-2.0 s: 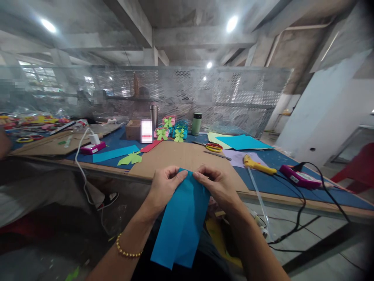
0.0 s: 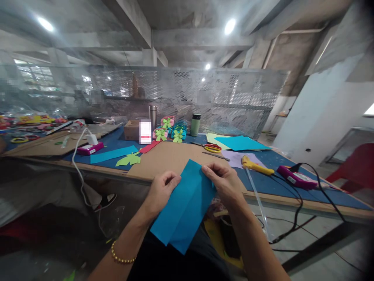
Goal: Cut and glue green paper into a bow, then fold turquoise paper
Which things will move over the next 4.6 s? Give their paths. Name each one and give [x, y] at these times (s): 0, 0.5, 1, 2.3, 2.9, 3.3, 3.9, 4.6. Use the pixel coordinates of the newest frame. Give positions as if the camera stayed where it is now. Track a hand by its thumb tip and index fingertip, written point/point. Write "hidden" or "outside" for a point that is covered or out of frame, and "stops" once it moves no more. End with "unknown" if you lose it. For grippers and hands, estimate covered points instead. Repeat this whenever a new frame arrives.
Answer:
folded turquoise paper: [185, 206] [185, 206] [191, 206] [189, 172] [185, 168] stops
left hand: [182, 176]/[178, 185] [187, 177]/[186, 184] [189, 171]/[187, 170] [164, 165]/[163, 167] [163, 164]/[160, 162] [164, 164]/[164, 163] [166, 167]/[165, 167] [166, 167]/[165, 167]
right hand: [202, 166]/[205, 174] [200, 165]/[204, 174] [187, 170]/[191, 178] [176, 184]/[177, 177] [166, 182]/[170, 177] [167, 182]/[171, 177] [166, 185]/[170, 175] [176, 185]/[180, 182]

